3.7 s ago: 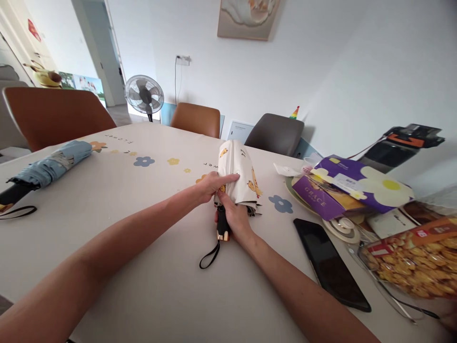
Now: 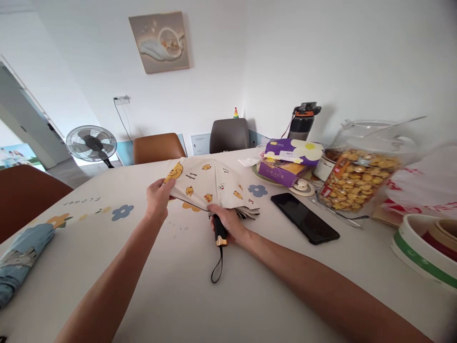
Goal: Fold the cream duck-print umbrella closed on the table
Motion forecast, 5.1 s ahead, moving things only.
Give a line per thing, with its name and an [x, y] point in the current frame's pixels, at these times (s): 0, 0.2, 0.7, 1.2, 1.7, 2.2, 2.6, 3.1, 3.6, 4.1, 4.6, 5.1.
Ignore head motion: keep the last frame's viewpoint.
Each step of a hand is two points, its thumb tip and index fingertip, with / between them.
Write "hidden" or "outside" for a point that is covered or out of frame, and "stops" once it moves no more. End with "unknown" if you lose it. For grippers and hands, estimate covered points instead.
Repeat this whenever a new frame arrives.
cream duck-print umbrella: [214, 191] [213, 191] [214, 191] [214, 194] [203, 203] [202, 201] [234, 191] [219, 196] [216, 196] [215, 191] [216, 192] [219, 191]
left hand: [176, 180]/[174, 181] [174, 190]/[172, 192] [185, 194]/[187, 188] [209, 186]/[207, 185] [195, 181]/[200, 181] [193, 179]/[198, 178] [200, 183]/[190, 175] [231, 208]/[232, 192] [217, 192]/[229, 177] [182, 178]/[182, 166] [176, 184]/[180, 168] [179, 188]/[187, 176]
right hand: [208, 207]/[213, 212] [209, 210]/[213, 215] [209, 211]/[213, 215] [205, 217]/[209, 219] [196, 231]/[201, 234] [193, 229]/[191, 236] [212, 203]/[215, 208] unknown

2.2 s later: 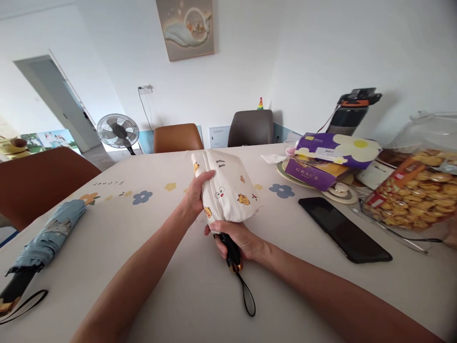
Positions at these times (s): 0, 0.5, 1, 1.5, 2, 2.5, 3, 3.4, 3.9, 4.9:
cream duck-print umbrella: [221, 196] [258, 189] [241, 192] [237, 193] [237, 187] [238, 189] [241, 188] stops
left hand: [214, 172]/[218, 171] [220, 176]/[210, 167] [253, 208]/[256, 190] [240, 188]/[255, 173] [202, 170]/[203, 158] [196, 175]/[200, 160] [198, 180]/[207, 169] [205, 176]/[205, 175] [200, 192]/[203, 186] unknown
right hand: [210, 225]/[208, 231] [232, 199]/[234, 205] unknown

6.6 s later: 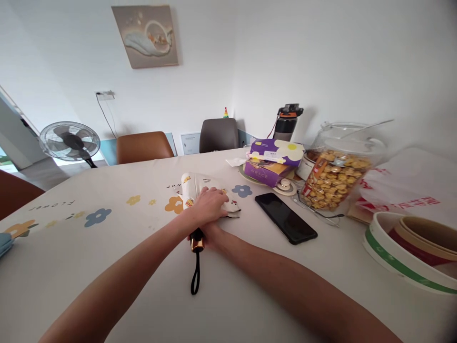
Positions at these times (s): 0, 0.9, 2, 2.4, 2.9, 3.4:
cream duck-print umbrella: [198, 201] [198, 196] [200, 188] [197, 190] [196, 192] [188, 198]
left hand: [224, 210]/[228, 203] [164, 190]/[162, 191] [164, 202]/[164, 197] [162, 187]/[164, 183] [161, 192]/[164, 184] [184, 188]/[179, 185]
right hand: [191, 204]/[188, 214] [186, 204]/[188, 217] [194, 207]/[198, 215] [190, 209]/[197, 218] [191, 210]/[196, 218] [177, 228]/[183, 231]

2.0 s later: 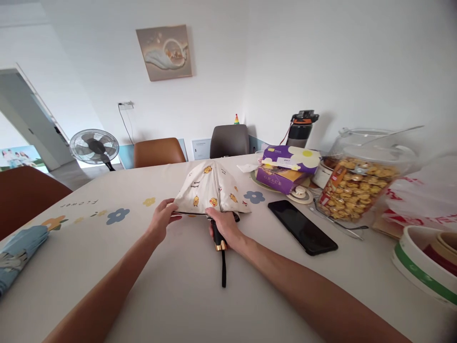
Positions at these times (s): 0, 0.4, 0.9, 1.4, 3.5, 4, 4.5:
cream duck-print umbrella: [213, 193] [210, 195] [209, 196] [202, 202] [203, 210] stops
left hand: [179, 205]/[178, 200] [178, 191]/[178, 187] [175, 196]/[178, 188] [198, 193]/[193, 190] [230, 208]/[229, 216] [198, 184]/[200, 178] [159, 198]/[166, 192]
right hand: [207, 211]/[211, 220] [204, 213]/[210, 222] [204, 214]/[209, 222] [191, 231]/[196, 234] unknown

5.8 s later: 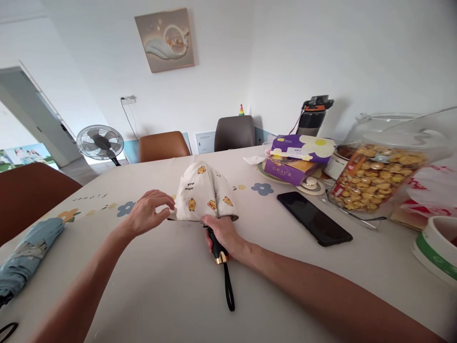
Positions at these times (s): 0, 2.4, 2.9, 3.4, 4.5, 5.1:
cream duck-print umbrella: [208, 197] [188, 212] [181, 211] [207, 199] [205, 203] [215, 201]
right hand: [204, 220]/[208, 229] [184, 242]/[195, 254] [177, 251]/[187, 257] [196, 221]/[205, 226] [198, 213]/[198, 229] [199, 219]/[204, 222]

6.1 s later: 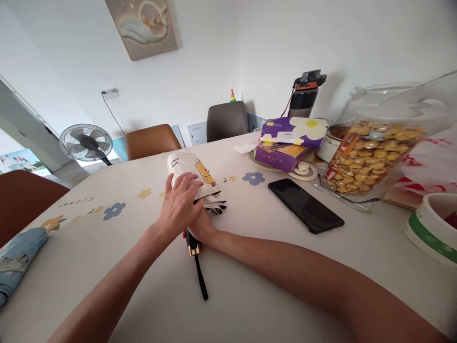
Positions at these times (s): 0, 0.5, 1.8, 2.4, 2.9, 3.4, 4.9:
cream duck-print umbrella: [192, 189] [193, 191] [183, 189] [187, 188] [193, 188] [184, 189] [196, 191]
left hand: [199, 196]/[206, 187] [199, 171]/[205, 169] [142, 215]/[145, 206] [158, 205]/[160, 194] [182, 173]/[180, 168] [171, 173]/[180, 171] [212, 188]/[214, 191]
right hand: [180, 219]/[182, 222] [180, 218]/[185, 222] [177, 206]/[185, 214] [180, 208]/[188, 215] [180, 212]/[184, 219] [171, 216]/[177, 227] [188, 203]/[183, 208]

